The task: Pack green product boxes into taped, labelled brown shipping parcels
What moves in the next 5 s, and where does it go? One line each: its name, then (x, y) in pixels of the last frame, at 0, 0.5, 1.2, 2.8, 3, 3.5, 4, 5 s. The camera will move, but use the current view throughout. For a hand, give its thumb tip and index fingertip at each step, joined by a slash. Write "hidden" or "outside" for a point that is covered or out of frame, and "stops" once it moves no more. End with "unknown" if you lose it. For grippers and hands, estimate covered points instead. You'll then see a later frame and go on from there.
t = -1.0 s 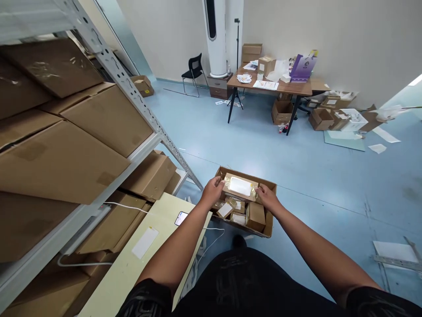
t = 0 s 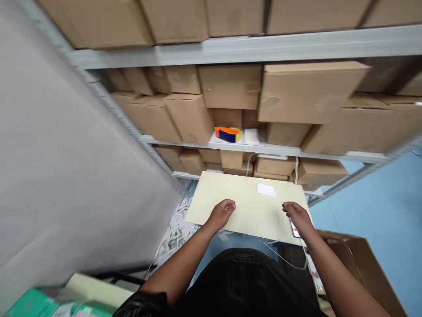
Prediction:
green product box with white lid: hidden hidden outside (174, 247) (208, 227) (229, 204) (226, 199) (224, 202)
left hand: (235, 206)/(236, 206) (172, 218)/(174, 217) outside (155, 257)/(168, 246) (208, 244)/(200, 218) (226, 206)/(225, 203) (224, 199)/(224, 193) (221, 213)/(225, 194)
right hand: (286, 206)/(283, 206) (214, 191)/(214, 192) (142, 270)/(149, 269) (178, 235)/(176, 240) (211, 216)/(208, 221) (234, 199)/(232, 208) (229, 206)/(232, 201) (222, 209)/(226, 203)

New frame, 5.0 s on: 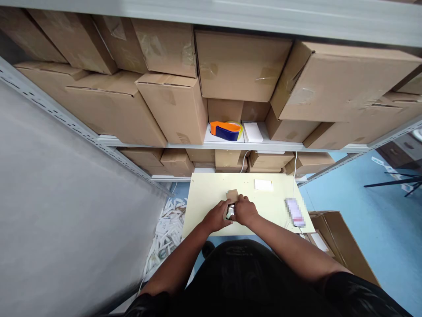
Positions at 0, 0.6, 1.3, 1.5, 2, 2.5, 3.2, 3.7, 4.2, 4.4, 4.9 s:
green product box with white lid: (231, 210) (236, 210) (235, 212) (236, 213) (237, 225) stops
mint green bottle: (231, 212) (238, 207) (241, 203) (244, 199) (246, 201) (261, 206) (246, 201) (242, 200) (236, 206) (236, 205) (244, 201)
left hand: (231, 223)/(232, 201) (234, 219)/(236, 203) (236, 222)/(233, 200) (237, 224)/(232, 198) (244, 212)/(243, 196) (258, 214)/(258, 202) (250, 209)/(247, 197) (243, 213)/(244, 200) (237, 216)/(237, 201) (236, 215)/(233, 196) (250, 217)/(239, 197)
right hand: (231, 218)/(234, 210) (238, 214)/(239, 201) (246, 205)/(248, 196) (250, 200)/(254, 191) (259, 192)/(252, 182) (268, 193)/(259, 189) (271, 205)/(267, 201) unknown

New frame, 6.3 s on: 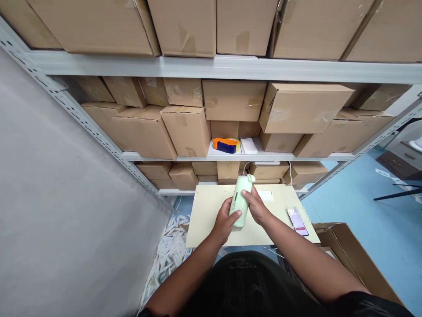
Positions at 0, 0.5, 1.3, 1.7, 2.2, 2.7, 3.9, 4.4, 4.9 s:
green product box with white lid: (236, 229) (236, 229) (236, 229) (236, 214) (238, 214) stops
mint green bottle: (241, 202) (239, 200) (249, 199) (245, 203) (241, 213) (241, 217) hidden hidden hidden
left hand: (241, 210)/(237, 199) (233, 197)/(242, 200) (231, 207)/(227, 203) (231, 216)/(230, 220) (231, 219)/(231, 222) (233, 218)/(234, 219) (235, 221)/(238, 217) (233, 219)/(237, 216) (237, 223)/(237, 222)
right hand: (241, 190)/(241, 186) (241, 187)/(241, 186) (250, 183)/(253, 175) (244, 196)/(249, 183) (240, 220)/(239, 206) (247, 223)/(247, 212) (246, 218)/(245, 216) (243, 218)/(243, 215) (246, 224)/(243, 220)

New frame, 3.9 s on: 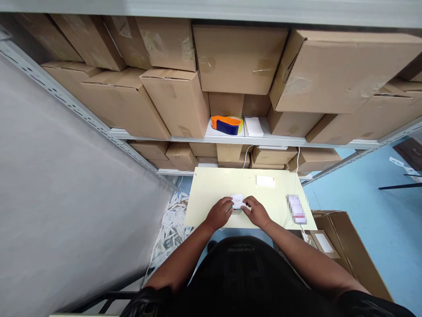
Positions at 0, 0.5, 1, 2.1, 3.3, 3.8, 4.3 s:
green product box with white lid: (237, 203) (236, 202) (238, 203) (205, 169) (207, 172) stops
left hand: (232, 209)/(235, 205) (229, 206)/(233, 204) (233, 210)/(234, 210) (203, 176)/(202, 166) (226, 218)/(223, 213) (238, 233)/(236, 228) (221, 255)/(220, 256)
right hand: (243, 207)/(242, 204) (240, 206)/(241, 203) (242, 211)/(240, 208) (207, 180)/(209, 171) (264, 207)/(261, 205) (270, 208)/(267, 205) (235, 133)/(234, 123)

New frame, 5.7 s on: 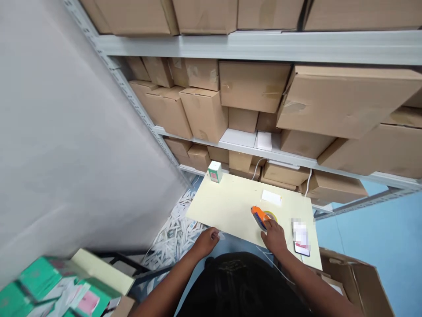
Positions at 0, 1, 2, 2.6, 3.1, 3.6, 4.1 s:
left hand: (217, 237)/(219, 237) outside unknown
right hand: (264, 231)/(261, 221) (189, 267)/(192, 259) outside outside outside outside outside

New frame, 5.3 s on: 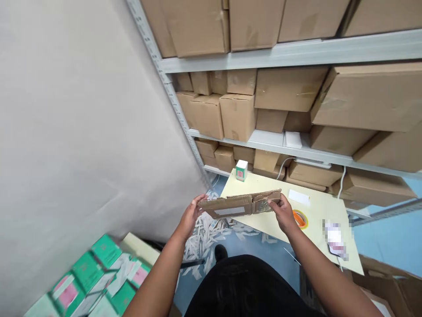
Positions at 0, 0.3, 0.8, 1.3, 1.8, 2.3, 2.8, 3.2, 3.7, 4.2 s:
orange and blue tape dispenser: (299, 219) (299, 219) (299, 219) (299, 219) (299, 219) (291, 216) (288, 202) (255, 193) (254, 193) (264, 195)
folding brown shipping carton: (239, 205) (241, 187) (250, 185) (255, 186) (253, 186) (254, 185) (252, 181) (245, 183) (247, 189) (246, 185)
left hand: (195, 198)/(207, 194) (219, 183)/(226, 182) (236, 193)/(239, 187) (240, 194)/(239, 182) (240, 192)/(240, 186) (241, 190)/(245, 189) (247, 186)/(247, 190) (239, 178)/(244, 185) (240, 185)/(240, 188) (237, 180)/(236, 185)
right hand: (268, 200)/(269, 195) (271, 190)/(268, 191) (270, 193)/(273, 189) (276, 199)/(277, 192) (267, 202)/(269, 193) (287, 219)/(289, 217) (289, 196)/(291, 204) (253, 185)/(261, 193) (252, 185)/(259, 193) (260, 185)/(267, 193)

